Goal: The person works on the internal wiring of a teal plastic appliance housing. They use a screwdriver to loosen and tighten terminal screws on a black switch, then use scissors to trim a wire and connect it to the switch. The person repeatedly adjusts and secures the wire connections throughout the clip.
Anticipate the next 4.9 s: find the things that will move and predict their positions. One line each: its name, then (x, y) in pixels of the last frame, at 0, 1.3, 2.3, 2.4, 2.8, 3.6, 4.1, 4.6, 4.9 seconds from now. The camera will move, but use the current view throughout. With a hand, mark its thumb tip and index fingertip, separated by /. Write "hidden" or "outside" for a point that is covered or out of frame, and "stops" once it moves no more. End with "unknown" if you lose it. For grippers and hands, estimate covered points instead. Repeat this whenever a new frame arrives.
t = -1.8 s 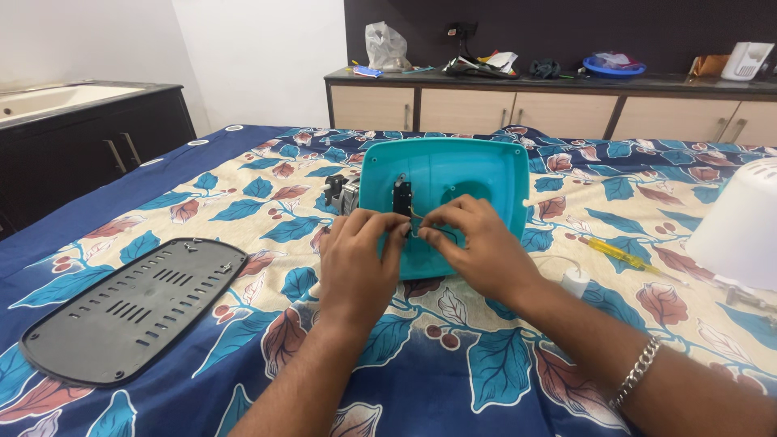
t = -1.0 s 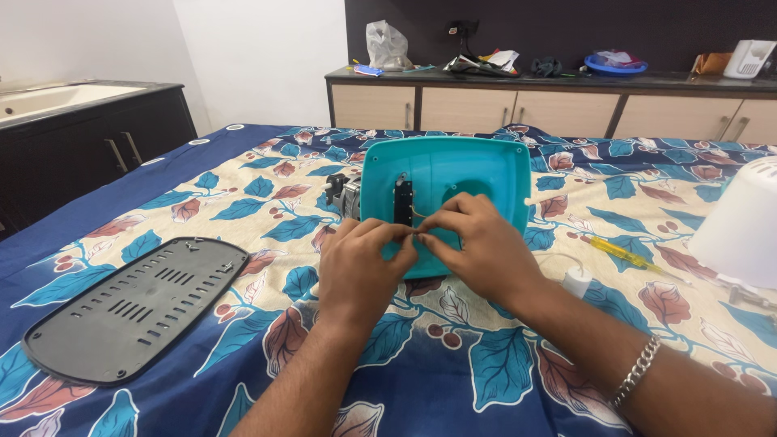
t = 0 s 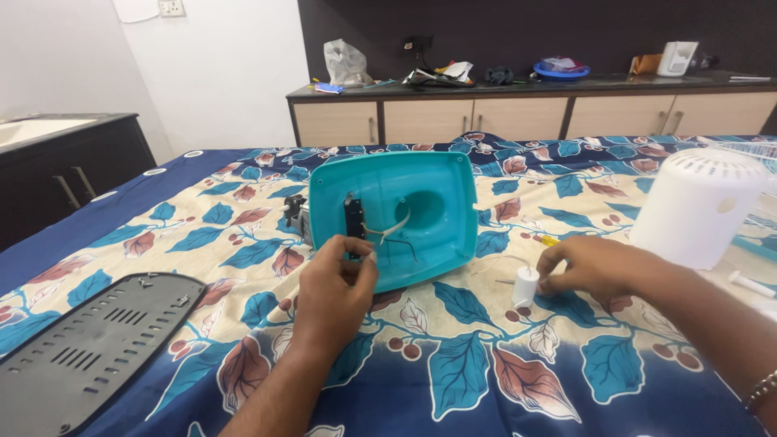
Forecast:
small scissors: (507, 283) (546, 267) (409, 227) (411, 226) (413, 225) (405, 224) (504, 210) (513, 253) (517, 277)
left hand: (373, 258)/(368, 251) (368, 243)/(363, 232) (416, 276)/(406, 245) (417, 274)/(405, 252) (404, 258)/(402, 253) (400, 261)/(395, 241) (402, 259)/(398, 258) (391, 250)/(395, 247) (393, 253)/(397, 248)
right hand: (544, 286)/(544, 277) (571, 276)/(571, 269) (413, 245)/(418, 243) (411, 246)/(418, 244) (411, 244)/(418, 241) (404, 244)/(412, 239) (507, 232)/(517, 219) (556, 273)/(550, 265) (541, 262)/(532, 256)

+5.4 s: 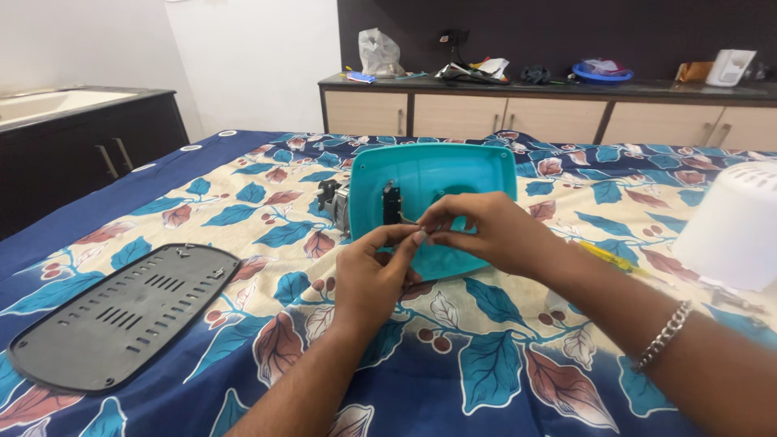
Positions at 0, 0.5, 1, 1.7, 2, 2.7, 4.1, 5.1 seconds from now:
left hand: (419, 238)/(419, 230) (418, 235)/(416, 227) (395, 222)/(423, 255) (423, 243)/(408, 242) (401, 210)/(415, 244) (413, 242)/(411, 242) (403, 224)/(421, 252) (403, 225)/(412, 252)

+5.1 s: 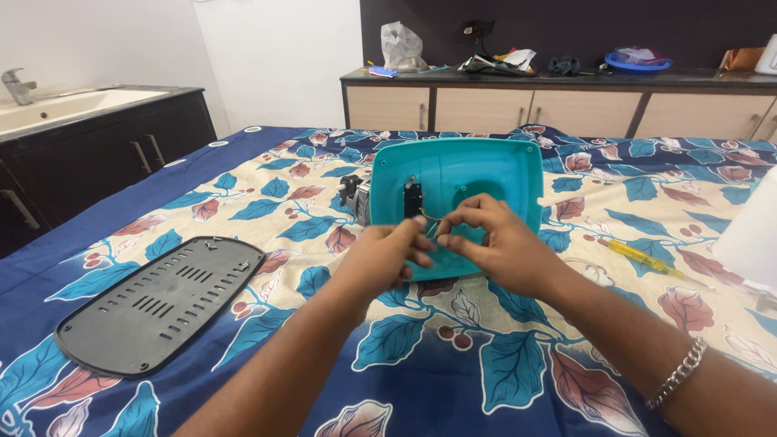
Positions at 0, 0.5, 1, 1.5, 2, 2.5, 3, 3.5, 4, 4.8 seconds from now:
left hand: (421, 222)/(430, 249) (433, 242)/(426, 240) (423, 232)/(435, 255) (431, 243)/(419, 240) (418, 232)/(431, 247) (432, 241)/(434, 251) (418, 230)/(427, 251) (429, 237)/(433, 250) (419, 234)/(419, 247) (428, 241)/(430, 254)

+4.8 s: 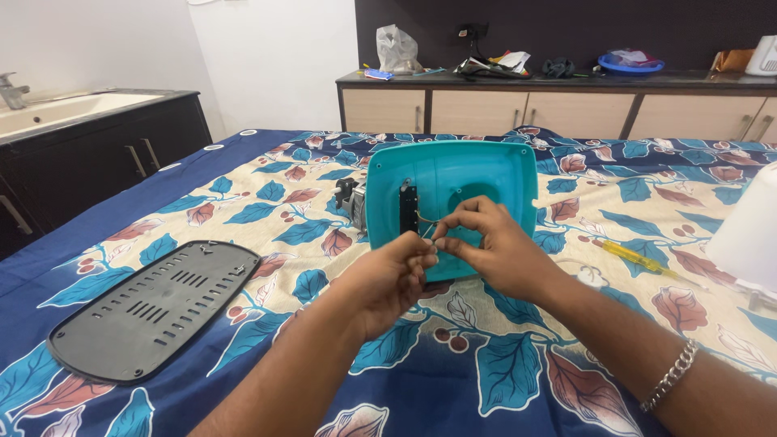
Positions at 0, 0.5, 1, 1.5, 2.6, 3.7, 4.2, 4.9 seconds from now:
left hand: (428, 242)/(430, 254) (422, 249)/(417, 252) (418, 239)/(428, 251) (425, 249)/(410, 252) (426, 246)/(415, 248) (420, 232)/(414, 246) (425, 243)/(431, 256) (421, 238)/(424, 261)

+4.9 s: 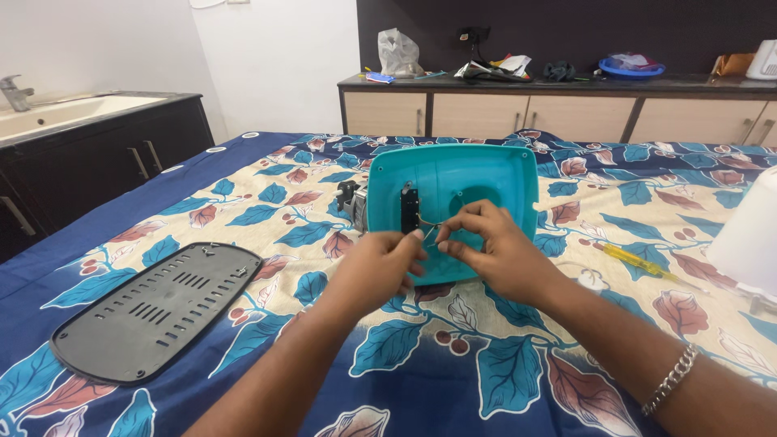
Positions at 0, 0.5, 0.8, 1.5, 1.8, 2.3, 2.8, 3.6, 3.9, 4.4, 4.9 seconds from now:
left hand: (419, 238)/(422, 262) (421, 241)/(429, 254) (430, 245)/(435, 257) (425, 247)/(437, 261) (431, 240)/(435, 257) (417, 233)/(426, 256) (426, 242)/(440, 249) (420, 241)/(433, 254) (423, 246)/(430, 255) (422, 241)/(418, 253) (429, 245)/(436, 257)

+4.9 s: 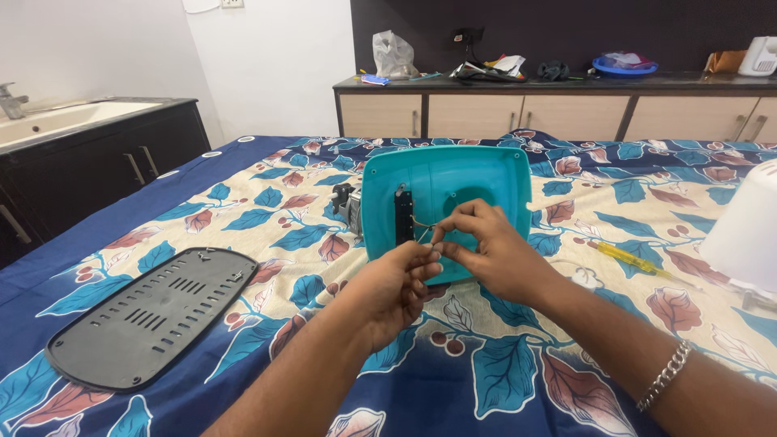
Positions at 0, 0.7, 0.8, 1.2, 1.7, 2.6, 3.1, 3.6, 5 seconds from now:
left hand: (426, 247)/(433, 259) (414, 235)/(419, 255) (414, 237)/(430, 262) (424, 244)/(437, 255) (418, 264)/(414, 264) (421, 256)/(411, 257) (409, 246)/(427, 262) (424, 248)/(427, 261) (420, 256)/(416, 260)

